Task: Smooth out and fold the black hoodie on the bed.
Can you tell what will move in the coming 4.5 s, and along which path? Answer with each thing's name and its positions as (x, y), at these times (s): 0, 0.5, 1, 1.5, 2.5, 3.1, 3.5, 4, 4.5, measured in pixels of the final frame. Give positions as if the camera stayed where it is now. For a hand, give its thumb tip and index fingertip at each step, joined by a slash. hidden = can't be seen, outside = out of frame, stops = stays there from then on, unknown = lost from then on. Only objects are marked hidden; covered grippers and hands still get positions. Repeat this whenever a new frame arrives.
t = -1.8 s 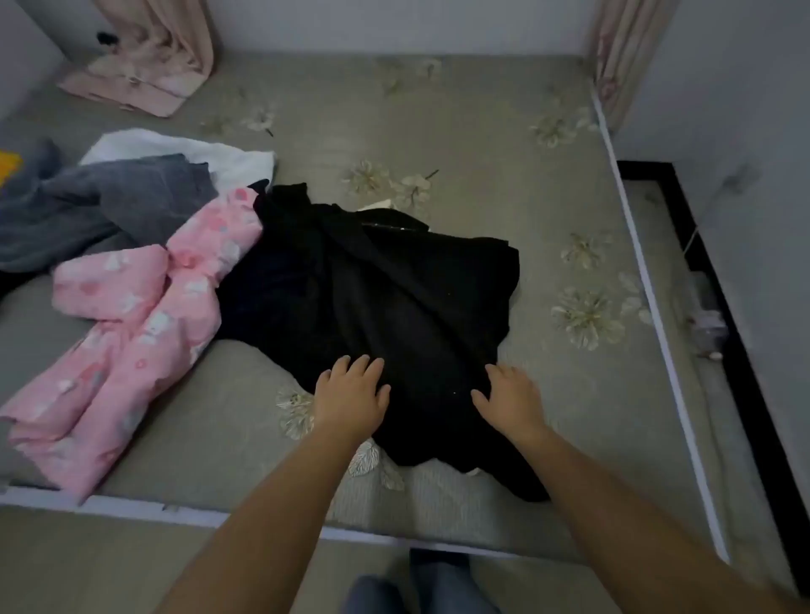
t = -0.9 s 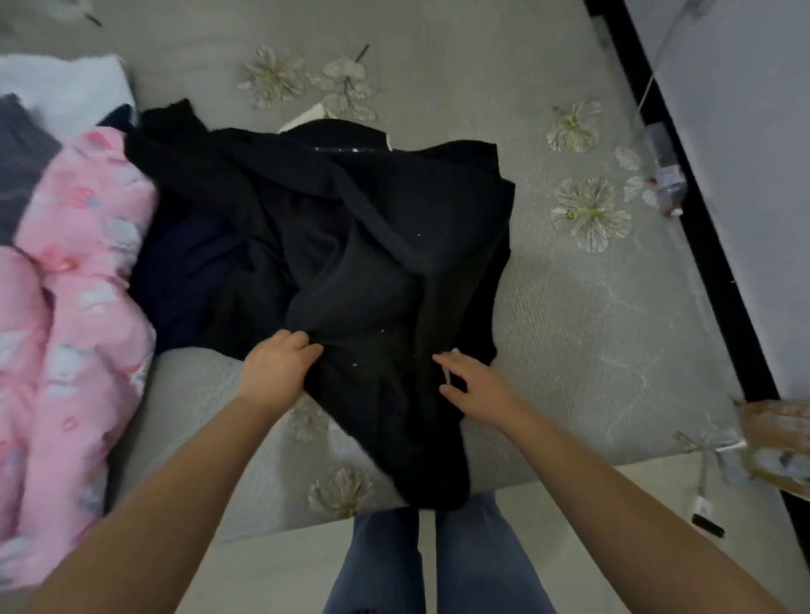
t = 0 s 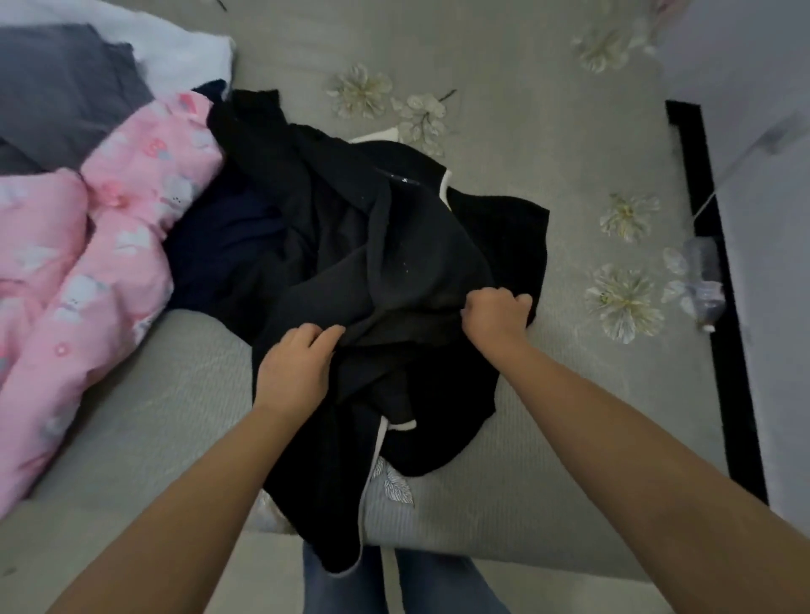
black hoodie with cream hood: (367, 310) (178, 382) outside (94, 347) (298, 363) (340, 390) (356, 353) outside hidden
left hand: (315, 373)/(328, 344) outside outside (72, 289)/(37, 233) (336, 283)/(360, 246) (393, 311)/(416, 292) (422, 247)/(414, 249) unknown
right hand: (471, 304)/(472, 310) (258, 250)/(268, 246) outside (218, 249)/(224, 223) (558, 400)/(585, 395) (422, 408)/(425, 440) (474, 422)/(461, 423) unknown

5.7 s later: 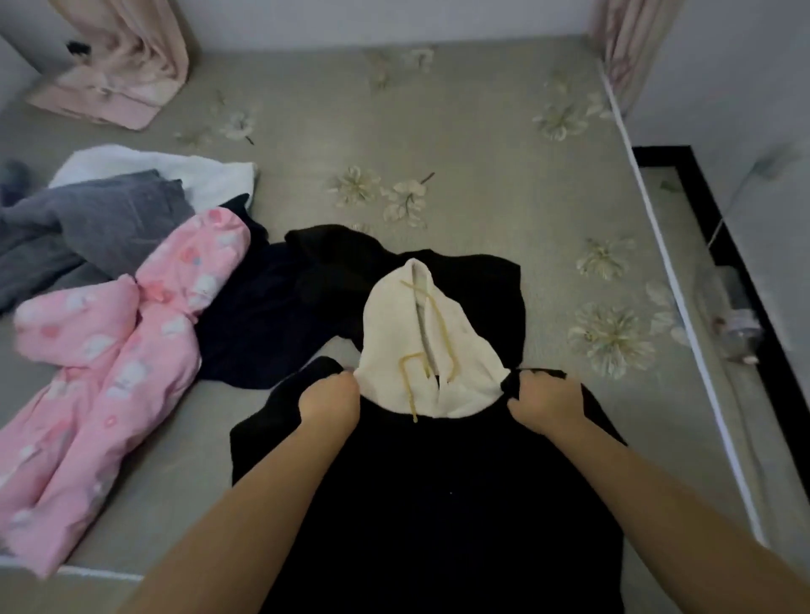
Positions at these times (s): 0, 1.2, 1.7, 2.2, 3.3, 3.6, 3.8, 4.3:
black hoodie with cream hood: (437, 494) (438, 382) (438, 384) (443, 390) (442, 418) (451, 436) (449, 433) (442, 441)
left hand: (342, 392)/(346, 388) (393, 276)/(380, 251) (449, 352)/(443, 323) (444, 358)/(439, 329) (473, 578)/(436, 568) outside/(438, 563) outside/(440, 581) (410, 602)/(422, 566)
right hand: (508, 394)/(523, 387) (484, 276)/(511, 260) (590, 295)/(590, 300) (525, 344)/(521, 321) (521, 571)/(526, 556) (569, 564)/(588, 566) (584, 608)/(584, 561) (553, 551)/(565, 541)

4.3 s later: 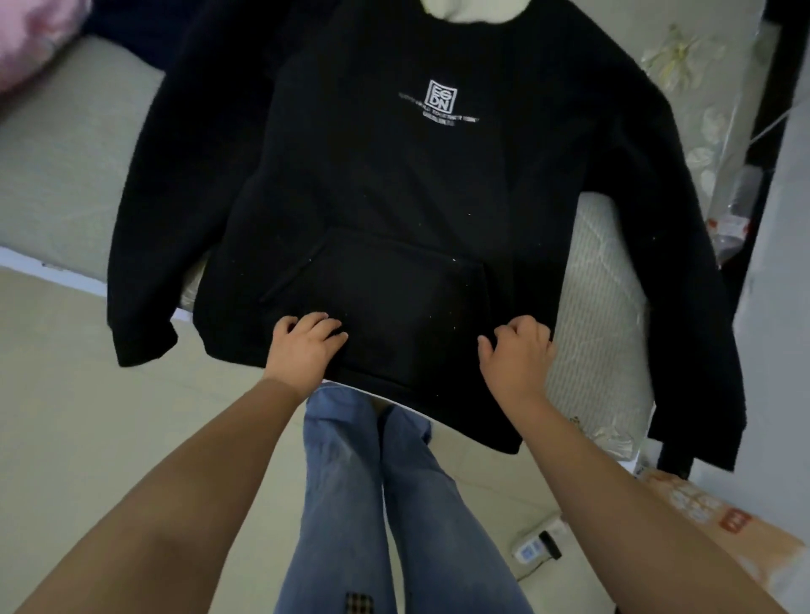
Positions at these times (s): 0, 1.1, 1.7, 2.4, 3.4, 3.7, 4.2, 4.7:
black hoodie with cream hood: (405, 203) (402, 206) (374, 147) (360, 132) (424, 185) (466, 169) (467, 175) (429, 131)
left hand: (325, 343)/(346, 320) (284, 265)/(284, 250) (185, 103)/(187, 97) (82, 48)/(96, 54) (350, 119)/(408, 102) (539, 73)/(494, 65) (402, 60)/(430, 17) outside
right hand: (483, 334)/(497, 332) (428, 292)/(429, 263) (299, 100)/(320, 54) (296, 142)/(303, 110) (493, 230)/(502, 208) (546, 253)/(544, 244) (558, 199)/(591, 175) (570, 82)/(562, 79)

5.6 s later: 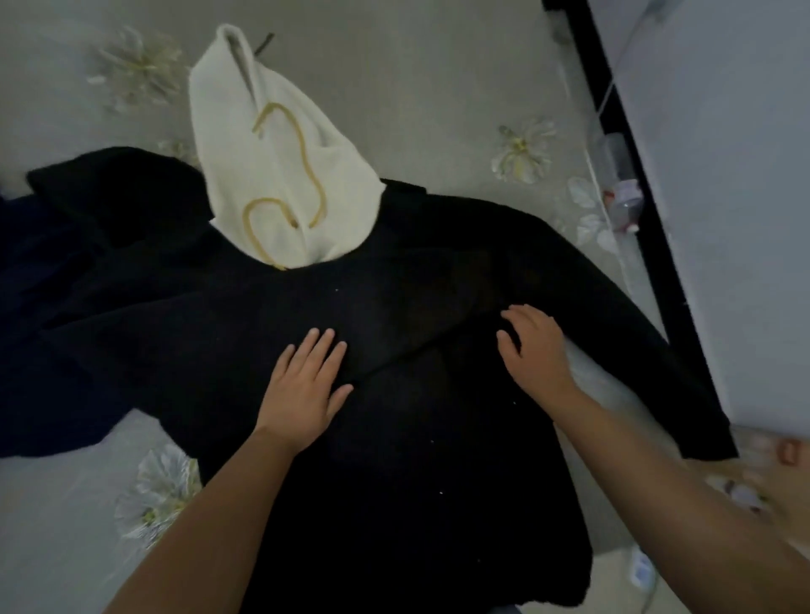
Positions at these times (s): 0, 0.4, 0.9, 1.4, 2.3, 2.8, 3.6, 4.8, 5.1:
black hoodie with cream hood: (380, 380) (379, 363) (409, 363) (357, 418) (349, 411) (342, 399) (336, 362) (344, 340) (345, 342)
left hand: (353, 381)/(339, 339) (446, 357)/(432, 312) (418, 340)/(403, 299) (171, 420)/(147, 394) (302, 472)/(291, 443) (158, 354)/(147, 324) (180, 340)/(179, 330) (239, 291)/(194, 259) (243, 294)/(199, 260)
right hand: (499, 333)/(503, 314) (634, 376)/(660, 347) (652, 284)/(654, 260) (435, 376)/(423, 336) (411, 388)/(396, 343) (430, 369)/(409, 352) (446, 242)/(449, 223) (338, 176)/(354, 149) (334, 151)/(357, 125)

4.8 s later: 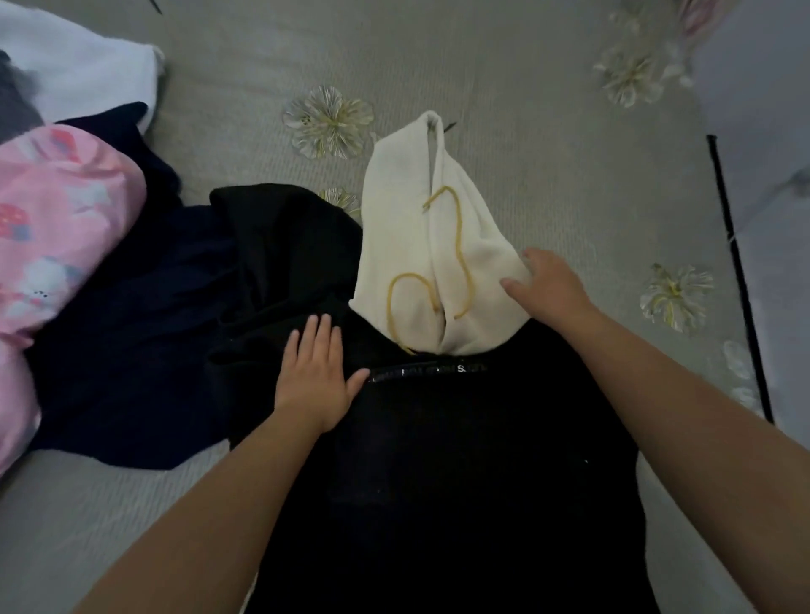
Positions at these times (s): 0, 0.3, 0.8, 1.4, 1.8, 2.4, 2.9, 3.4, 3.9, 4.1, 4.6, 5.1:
black hoodie with cream hood: (449, 443) (443, 442) (462, 530) (464, 545) outside (454, 612) (463, 592) outside outside outside outside outside
left hand: (365, 358)/(332, 311) (365, 360)/(333, 312) (340, 342)/(330, 309) (358, 503)/(338, 448) (335, 532)/(326, 477) outside/(396, 565) outside outside outside outside outside outside
right hand: (501, 276)/(520, 253) (501, 250)/(527, 230) (571, 531)/(561, 543) (519, 377)/(525, 382) (525, 506)/(496, 476) outside/(476, 582) outside outside outside outside outside outside

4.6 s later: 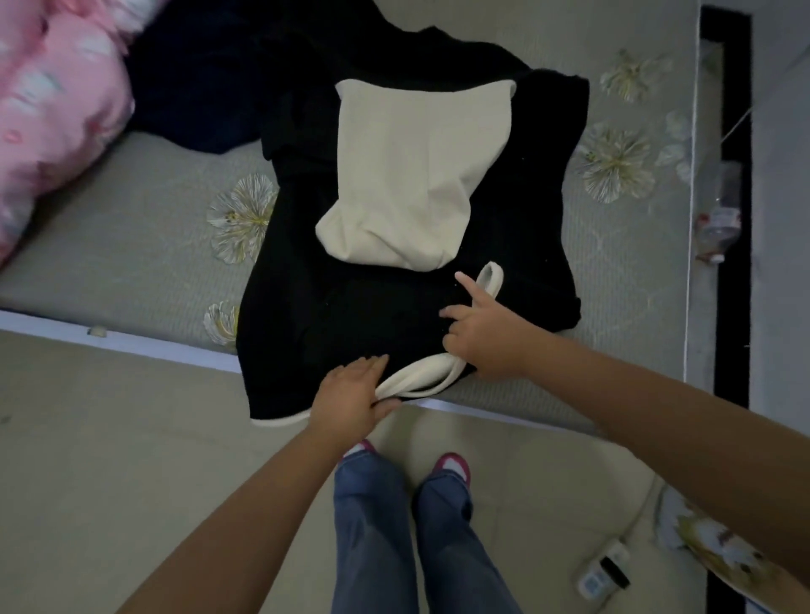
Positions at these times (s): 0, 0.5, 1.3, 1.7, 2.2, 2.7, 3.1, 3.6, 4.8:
black hoodie with cream hood: (411, 234) (413, 238) (354, 338) (301, 384) (343, 304) (355, 282) (342, 269) (348, 272) (353, 196)
left hand: (399, 395)/(386, 344) (394, 375)/(351, 329) (224, 485)/(271, 434) (72, 607)/(136, 533) (185, 251)/(214, 245) (265, 189)/(263, 186) (244, 203)/(243, 209) (274, 200)/(284, 175) (217, 192)/(267, 143)
right hand: (465, 351)/(455, 341) (520, 354)/(517, 346) (452, 519)/(429, 451) (404, 576)/(402, 542) (469, 262)/(460, 246) (458, 212)/(461, 205) (462, 198)/(462, 204) (444, 217)/(428, 198) (471, 256)/(480, 205)

